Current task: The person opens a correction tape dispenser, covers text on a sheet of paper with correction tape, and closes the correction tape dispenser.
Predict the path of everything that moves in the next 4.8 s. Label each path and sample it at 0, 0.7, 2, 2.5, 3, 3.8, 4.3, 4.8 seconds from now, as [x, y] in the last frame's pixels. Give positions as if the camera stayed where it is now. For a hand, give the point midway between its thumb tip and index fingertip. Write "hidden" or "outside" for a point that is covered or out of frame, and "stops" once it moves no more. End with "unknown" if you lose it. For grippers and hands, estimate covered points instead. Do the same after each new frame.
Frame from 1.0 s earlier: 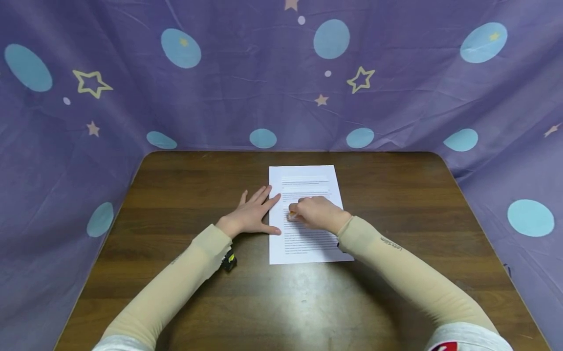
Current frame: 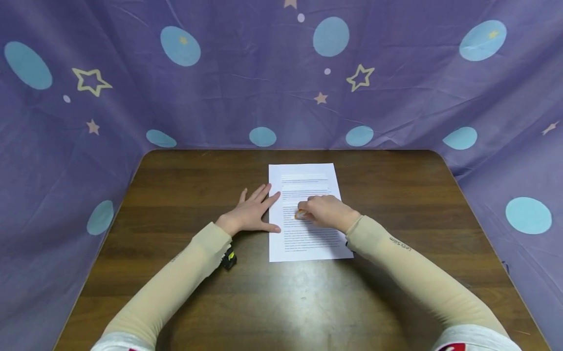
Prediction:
orange correction tape dispenser: [301, 214] [309, 214] [332, 212] [337, 212] [340, 212] [321, 214] stops
right hand: [299, 217] [306, 217] [330, 215] [335, 215] [338, 214] [319, 217] stops

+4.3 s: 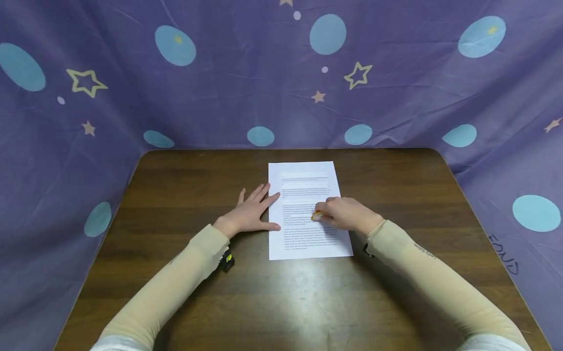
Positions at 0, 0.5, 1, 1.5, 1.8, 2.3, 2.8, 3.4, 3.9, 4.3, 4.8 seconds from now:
orange correction tape dispenser: [318, 214] [316, 215] [318, 215] [324, 215] [330, 215] [340, 213] [343, 214] [320, 209] [293, 217] [289, 217] [288, 217]
right hand: [314, 219] [315, 218] [316, 217] [322, 217] [327, 217] [338, 216] [340, 217] [320, 211] [292, 219] [287, 219] [286, 219]

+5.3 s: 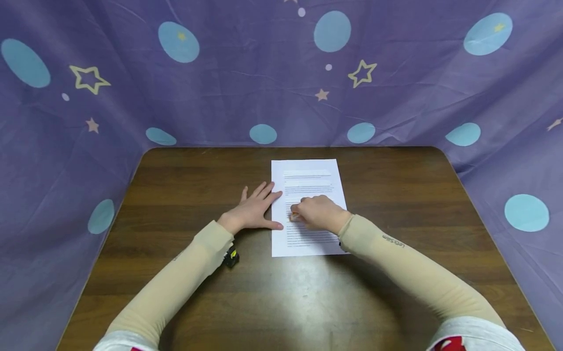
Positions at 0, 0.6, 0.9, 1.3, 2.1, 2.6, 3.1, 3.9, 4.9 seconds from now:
orange correction tape dispenser: [294, 216] [306, 217] [312, 216] [322, 216] [343, 215] [339, 213] [302, 217] [289, 218] [305, 219]
right hand: [293, 218] [305, 219] [312, 219] [321, 218] [343, 217] [338, 215] [302, 219] [288, 220] [304, 222]

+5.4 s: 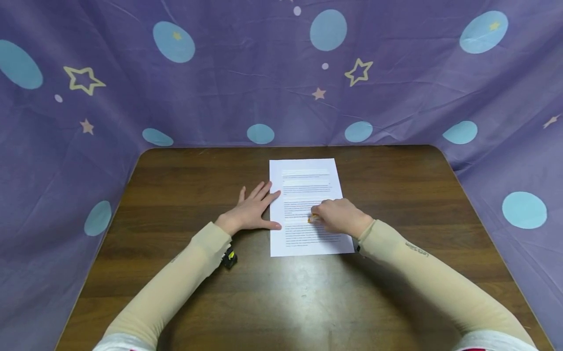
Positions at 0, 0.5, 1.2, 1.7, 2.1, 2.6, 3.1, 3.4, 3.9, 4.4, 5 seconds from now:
orange correction tape dispenser: [313, 217] [314, 218] [302, 221] [289, 222] [288, 222] [293, 223] [303, 223] [308, 223] [316, 222] [326, 221] [333, 221]
right hand: [314, 221] [313, 221] [302, 223] [289, 224] [288, 224] [293, 224] [304, 225] [308, 224] [319, 224] [327, 224] [335, 224]

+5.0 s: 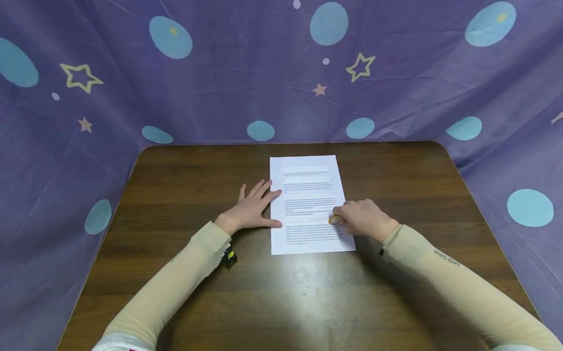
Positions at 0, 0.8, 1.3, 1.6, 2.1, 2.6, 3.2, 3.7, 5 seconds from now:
orange correction tape dispenser: [334, 219] [345, 219] [347, 218] [345, 217] [330, 226] [319, 236] [300, 237] [305, 237] [328, 236]
right hand: [336, 222] [346, 222] [348, 221] [345, 219] [331, 230] [316, 239] [299, 239] [305, 240] [327, 238]

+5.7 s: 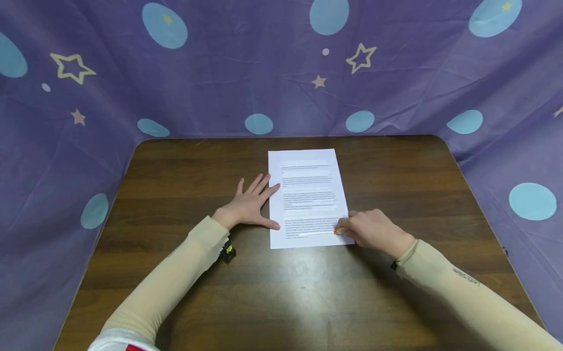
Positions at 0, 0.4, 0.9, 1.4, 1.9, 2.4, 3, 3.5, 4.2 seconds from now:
orange correction tape dispenser: [340, 230] [349, 229] [341, 223] [311, 232] [293, 235] [290, 235] [296, 235] [304, 234] [318, 233]
right hand: [338, 232] [347, 231] [341, 224] [309, 234] [290, 237] [288, 238] [296, 238] [303, 237] [318, 235]

